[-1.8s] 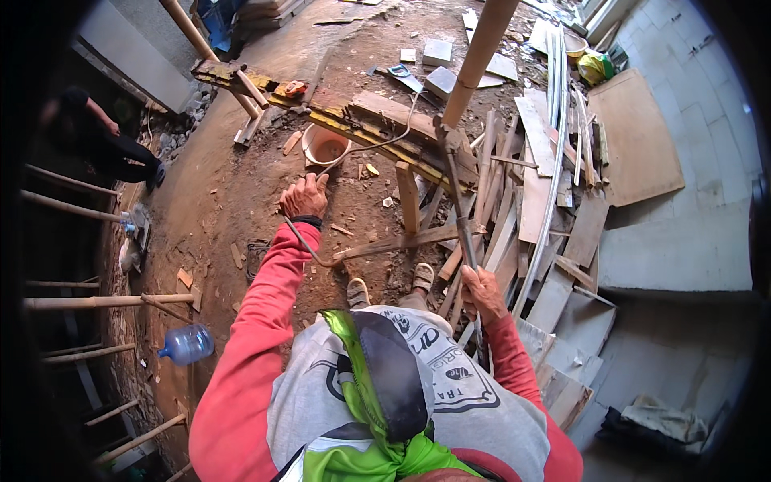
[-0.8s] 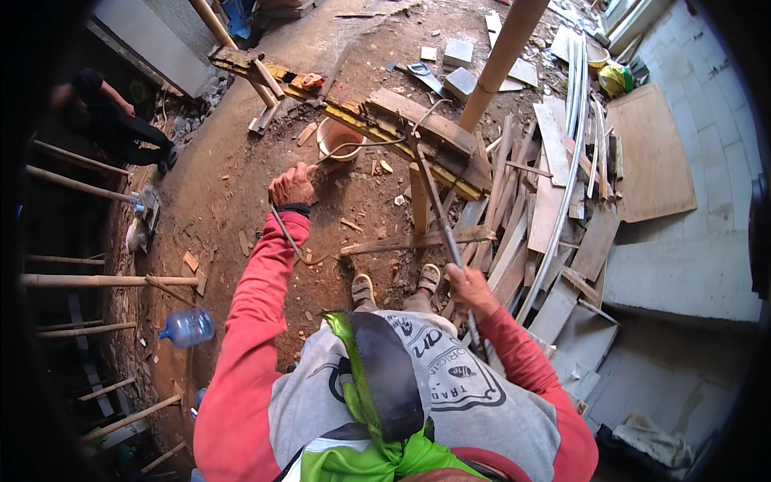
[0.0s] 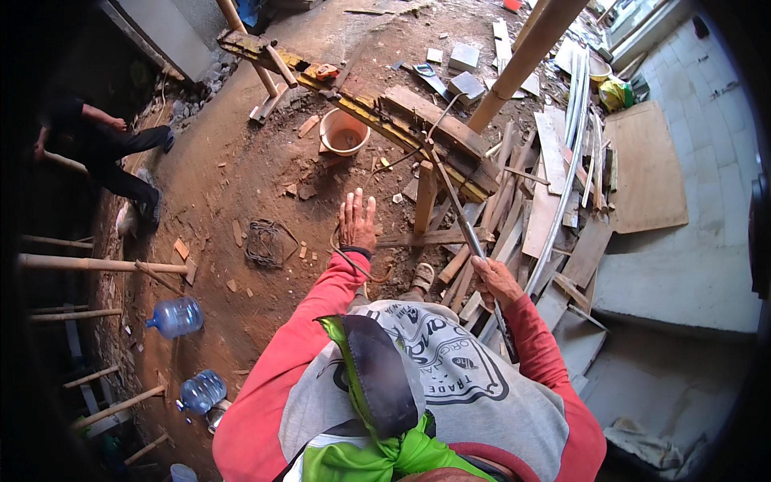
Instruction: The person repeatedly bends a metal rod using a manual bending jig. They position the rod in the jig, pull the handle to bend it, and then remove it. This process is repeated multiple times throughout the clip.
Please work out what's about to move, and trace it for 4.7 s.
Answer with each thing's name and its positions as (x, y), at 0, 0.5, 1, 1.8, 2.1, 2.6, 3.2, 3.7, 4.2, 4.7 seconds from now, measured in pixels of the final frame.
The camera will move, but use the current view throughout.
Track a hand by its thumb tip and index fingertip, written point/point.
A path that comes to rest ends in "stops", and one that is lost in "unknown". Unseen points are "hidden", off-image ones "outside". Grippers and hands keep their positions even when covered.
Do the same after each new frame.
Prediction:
thin bent steel rod: (359, 190) (325, 170) (371, 186) (374, 176) (357, 181) (350, 176) (348, 201) (344, 194) (346, 195) (354, 197)
long metal rebar bending lever: (471, 239) (479, 229) (482, 234) (505, 236) (503, 236) (494, 236) (437, 236) (456, 238) (449, 237) (427, 236)
left hand: (367, 219)/(370, 197) (313, 195)/(312, 188) (357, 201)/(359, 194) (364, 189)/(367, 198) (346, 192)/(350, 202) (337, 186)/(341, 196) (345, 215)/(352, 218) (338, 206)/(346, 212) (342, 206)/(351, 211) (351, 209)/(362, 211)
right hand: (476, 259)/(482, 277) (488, 249)/(493, 268) (487, 251)/(495, 267) (512, 258)/(517, 275) (514, 257)/(520, 274) (502, 258)/(508, 273) (437, 268)/(441, 288) (464, 264)/(464, 277) (451, 266)/(453, 279) (421, 266)/(421, 281)

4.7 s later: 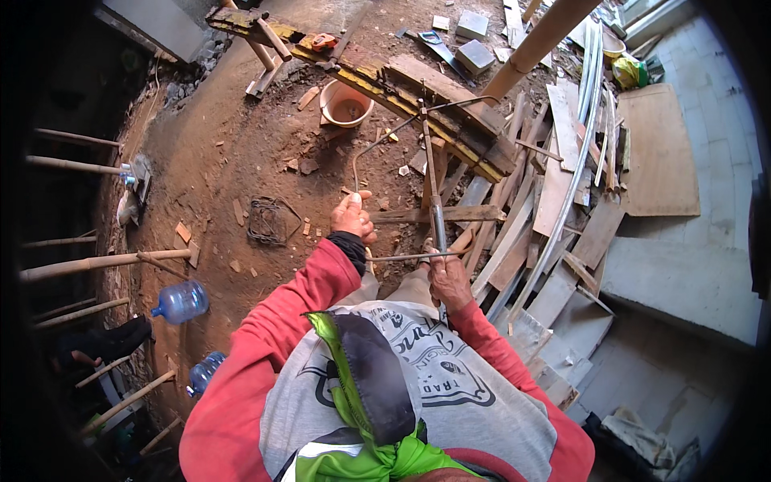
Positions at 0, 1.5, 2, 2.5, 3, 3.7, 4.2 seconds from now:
thin bent steel rod: (357, 178) (363, 144) (365, 182) (347, 184) (354, 175) (354, 181) (365, 191)
long metal rebar bending lever: (438, 219) (489, 214) (511, 240) (509, 227) (501, 225) (475, 229) (475, 227)
left hand: (354, 192)/(366, 193) (350, 172)/(358, 169) (347, 185)/(344, 181) (332, 185)/(318, 185) (375, 171)/(356, 179) (372, 169)/(360, 183) (384, 183)/(365, 192)
right hand: (431, 253)/(431, 268) (488, 257)/(492, 263) (515, 270)/(519, 281) (516, 254)/(522, 266) (505, 250)/(512, 263) (473, 257)/(477, 272) (478, 259)/(481, 270)

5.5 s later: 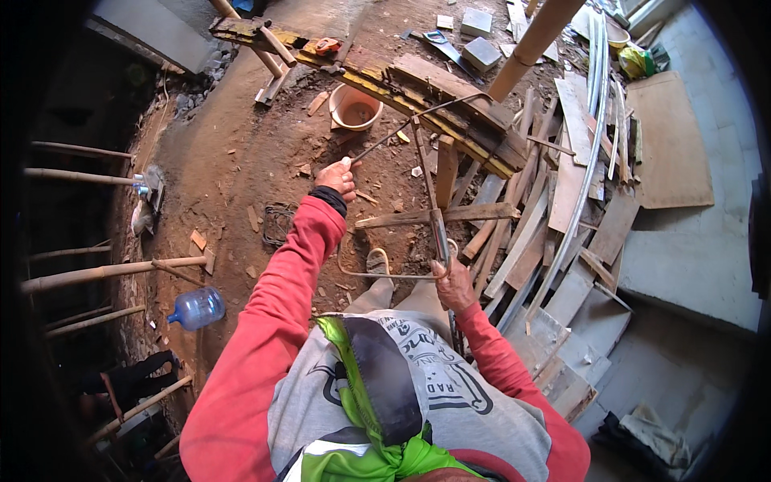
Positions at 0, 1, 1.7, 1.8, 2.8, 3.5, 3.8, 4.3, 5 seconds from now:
thin bent steel rod: (345, 169) (357, 170) (354, 201) (352, 204) (336, 175) (327, 170) (325, 169) (323, 169) (320, 117)
long metal rebar bending lever: (437, 225) (492, 249) (485, 263) (479, 262) (471, 230) (448, 222) (439, 226) (416, 224) (489, 183)
left hand: (346, 157)/(358, 162) (361, 171)/(359, 177) (372, 194)/(359, 204) (370, 196)/(357, 207) (339, 164)/(338, 178) (327, 159)/(328, 170) (323, 159)/(319, 169) (319, 158)/(323, 167) (290, 167)/(304, 180)
right hand: (434, 264)/(441, 270) (496, 291)/(500, 301) (481, 295)/(482, 305) (476, 295)/(475, 304) (475, 264)/(480, 276) (448, 261)/(454, 272) (438, 270)/(442, 271) (413, 275)/(416, 275) (471, 249)/(479, 248)

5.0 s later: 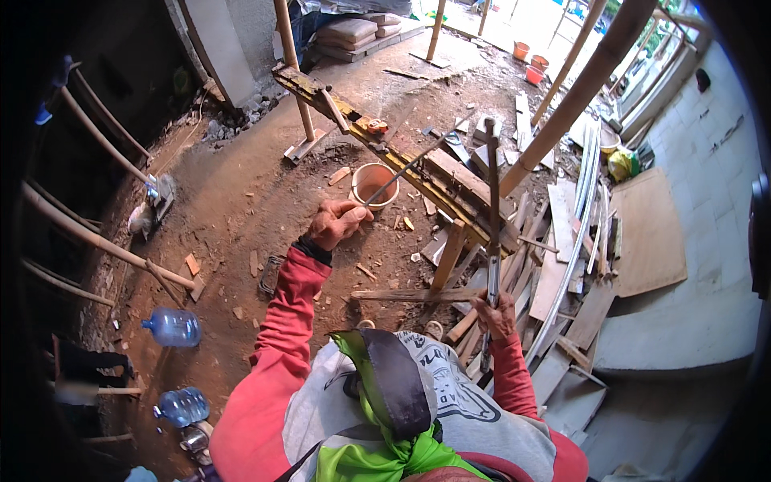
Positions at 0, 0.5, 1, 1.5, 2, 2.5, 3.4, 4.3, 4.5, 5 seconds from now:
thin bent steel rod: (395, 178) (410, 172) (420, 103) (501, 186) (507, 225) (499, 208) (488, 216) stops
long metal rebar bending lever: (494, 253) (474, 159) (541, 176) (566, 258) (546, 301) (540, 274) (523, 278) stops
left hand: (364, 207)/(368, 221) (417, 174)/(406, 188) (316, 143)/(314, 128) (415, 211)/(421, 208) (427, 236)/(432, 231) (420, 220)/(420, 213) (419, 228)/(424, 218) (417, 229)/(421, 221) (416, 232)/(421, 224) (427, 222)/(423, 219)
right hand: (475, 302)/(480, 303) (457, 217)/(466, 201) (503, 215)/(508, 216) (539, 268)/(541, 272) (531, 296)/(533, 299) (525, 263)/(527, 267) (513, 271)/(512, 274) stops

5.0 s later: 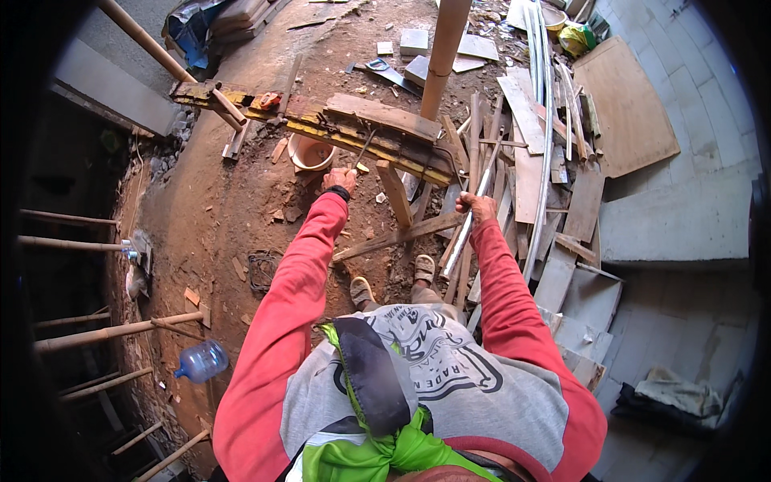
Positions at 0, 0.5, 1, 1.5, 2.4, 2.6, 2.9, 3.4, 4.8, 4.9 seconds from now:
thin bent steel rod: (413, 139) (411, 139) (414, 132) (414, 115) (422, 108) (413, 118) (400, 131) (361, 133) (326, 65) (336, 80)
long metal rebar bending lever: (477, 200) (478, 196) (482, 196) (479, 199) (491, 204) (509, 209) (526, 195) (498, 177) (544, 184) (554, 165)
left hand: (351, 172)/(348, 170) (351, 170)/(351, 166) (352, 165)/(354, 163) (338, 145)/(341, 139) (318, 89)/(366, 109) (309, 115)/(343, 127) (310, 124)/(336, 134) (279, 138)/(305, 144) (303, 122)/(315, 97) (300, 128)/(316, 104)
right hand: (463, 192)/(463, 196) (462, 194)/(463, 196) (469, 187)/(469, 190) (463, 189)/(463, 191) (471, 203)/(471, 208) (485, 207)/(486, 213) (497, 201)/(500, 206) (475, 188)/(478, 190) (491, 183)/(498, 179) (506, 173)/(519, 161)

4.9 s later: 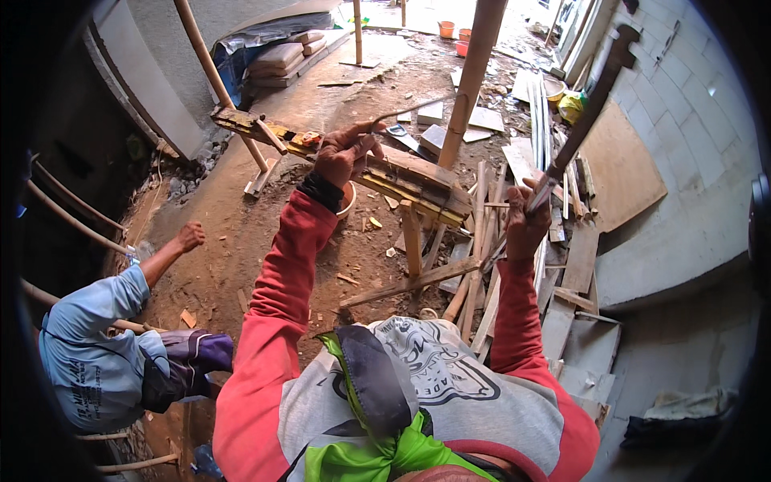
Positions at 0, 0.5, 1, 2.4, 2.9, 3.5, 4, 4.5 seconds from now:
thin bent steel rod: (400, 112) (421, 161) (421, 179) (414, 195) (423, 228) (395, 218) (401, 232) (385, 226)
long metal rebar bending lever: (546, 183) (528, 192) (517, 222) (505, 239) (513, 238) (512, 253) (506, 281) (496, 269)
left hand: (369, 141)/(383, 126) (383, 173)/(396, 173) (360, 201)/(360, 203) (377, 194)/(376, 196) (403, 232)/(410, 242) (393, 222)/(388, 225) (388, 239)/(377, 240) (379, 230)/(368, 232)
right hand: (511, 192)/(520, 183) (502, 208)/(507, 204) (491, 231)/(499, 226) (490, 245)/(491, 241) (495, 243)/(497, 236) (504, 277)/(511, 278) (512, 300)/(521, 298) (509, 278)/(513, 292)

